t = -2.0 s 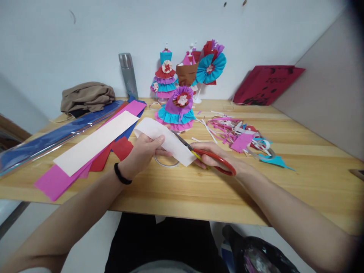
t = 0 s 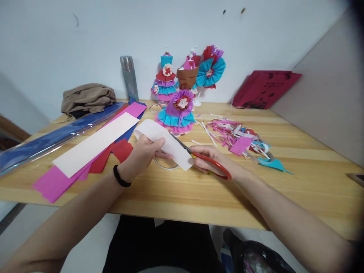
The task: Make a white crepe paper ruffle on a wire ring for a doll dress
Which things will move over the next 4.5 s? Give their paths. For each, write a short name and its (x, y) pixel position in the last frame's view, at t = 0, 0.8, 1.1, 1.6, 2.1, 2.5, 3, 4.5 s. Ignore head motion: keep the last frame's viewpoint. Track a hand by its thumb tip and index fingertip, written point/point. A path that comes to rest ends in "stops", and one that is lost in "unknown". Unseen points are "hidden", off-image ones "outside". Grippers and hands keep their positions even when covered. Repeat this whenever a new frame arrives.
left hand: (170, 140)/(170, 136) (174, 143)/(174, 141) stops

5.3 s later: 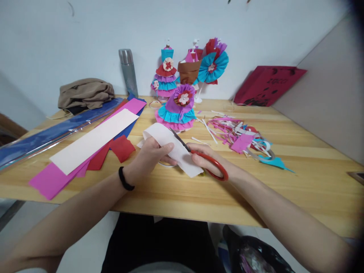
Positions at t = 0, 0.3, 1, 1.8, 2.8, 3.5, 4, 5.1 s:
white crepe paper strip: (166, 137) (165, 137) (166, 138) (167, 139) (167, 139) (139, 118) (146, 122) (172, 142)
red and yellow scissors: (197, 157) (196, 156) hidden (192, 157) (192, 153) (214, 153) (218, 169) (218, 169)
left hand: (180, 145)/(177, 142) (181, 144)/(178, 142) (183, 146)/(179, 145) (183, 148)/(182, 150) (182, 148)/(180, 147) (146, 118)/(145, 119) (153, 125)/(154, 127) (182, 144)/(182, 154)
right hand: (191, 156)/(187, 162) (190, 156)/(187, 161) (190, 159)/(186, 163) (186, 157)/(185, 162) (183, 156)/(186, 161) (210, 160)/(206, 150) (208, 145)/(201, 146) (194, 153)/(193, 153)

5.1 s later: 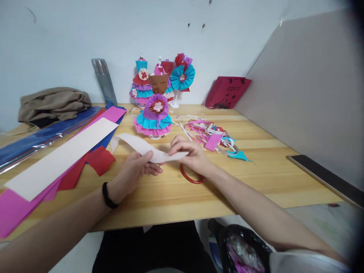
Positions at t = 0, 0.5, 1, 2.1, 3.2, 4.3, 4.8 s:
white crepe paper strip: (149, 149) (229, 144) (205, 183) (191, 181) (171, 194) stops
wire ring: (154, 161) (147, 163) (153, 160) (141, 145) (144, 150) (139, 150) (137, 150)
left hand: (159, 150)/(161, 159) (147, 149)/(146, 156) (148, 165)/(148, 168) (129, 147)/(135, 154) (152, 161)/(152, 163) (145, 140)/(148, 154) (141, 138)/(146, 147)
right hand: (170, 157)/(170, 157) (256, 120)/(259, 124) (237, 173)/(231, 178) (168, 155)/(164, 153) (156, 151)/(155, 155) (155, 156)/(155, 160) (151, 159)/(153, 163)

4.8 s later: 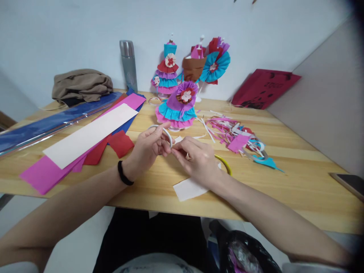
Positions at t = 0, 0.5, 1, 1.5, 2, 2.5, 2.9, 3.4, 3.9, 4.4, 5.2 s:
white crepe paper strip: (192, 188) (192, 188) (192, 188) (192, 188) (192, 188) (192, 188) (192, 188) (192, 188) (172, 171) (176, 165) (176, 165)
red and yellow scissors: (221, 162) (221, 162) (221, 162) (221, 162) (221, 162) (221, 162) (221, 162) (221, 162) (221, 162) (206, 161) (203, 153)
wire ring: (160, 138) (162, 139) (167, 139) (175, 137) (186, 139) (186, 139) (182, 137) (144, 96) (134, 89) (147, 96) (159, 102)
left hand: (168, 125)/(170, 137) (159, 122)/(171, 126) (172, 132)/(180, 137) (177, 141)/(178, 143) (179, 149)/(180, 152) (174, 140)/(172, 150) (173, 138)/(169, 147) (124, 91)/(133, 105) (110, 90)/(122, 99) (129, 94)/(135, 110) (146, 110)/(149, 117)
right hand: (174, 149)/(174, 154) (173, 150)/(170, 152) (175, 144)/(179, 153) (172, 149)/(178, 157) (196, 136)/(188, 130) (204, 135)/(197, 137) (198, 129)/(197, 131) (192, 157)/(192, 155) (180, 162)/(179, 168) (204, 164)/(197, 147) unknown

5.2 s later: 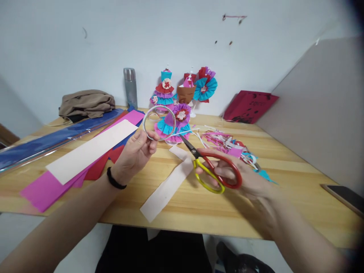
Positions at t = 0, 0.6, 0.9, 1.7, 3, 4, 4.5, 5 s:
red and yellow scissors: (200, 167) (195, 158) (195, 163) (209, 170) (201, 182) stops
wire ring: (159, 123) (165, 126) (173, 132) (158, 122) (184, 166) (177, 171) (178, 156) (173, 158)
left hand: (148, 130)/(151, 135) (152, 137)/(157, 140) (159, 141)/(163, 147) (147, 126)/(152, 135) (182, 172)/(173, 177) (178, 172)/(173, 177) (169, 156)/(165, 160) (174, 165)/(172, 169)

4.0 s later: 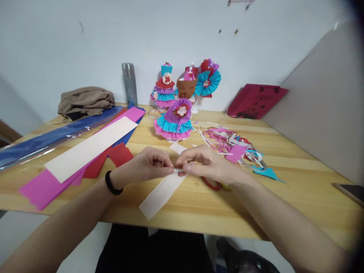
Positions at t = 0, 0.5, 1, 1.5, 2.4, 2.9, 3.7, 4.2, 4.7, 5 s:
white crepe paper strip: (168, 187) (168, 187) (168, 187) (163, 190) hidden hidden (243, 166) (178, 164) stops
wire ring: (175, 170) (177, 155) (172, 157) (167, 147) (173, 153) (172, 152) (168, 147) (172, 154) stops
left hand: (177, 171)/(171, 176) (167, 154)/(163, 158) (173, 164)/(171, 168) (163, 148)/(164, 155) (170, 154)/(168, 161) (168, 152)/(166, 159) (166, 151)/(164, 158) (169, 157)/(171, 161) (169, 157)/(173, 164) (165, 156)/(171, 162)
right hand: (180, 169)/(177, 173) (183, 157)/(188, 161) (174, 162)/(172, 166) (168, 179)/(164, 181) unknown

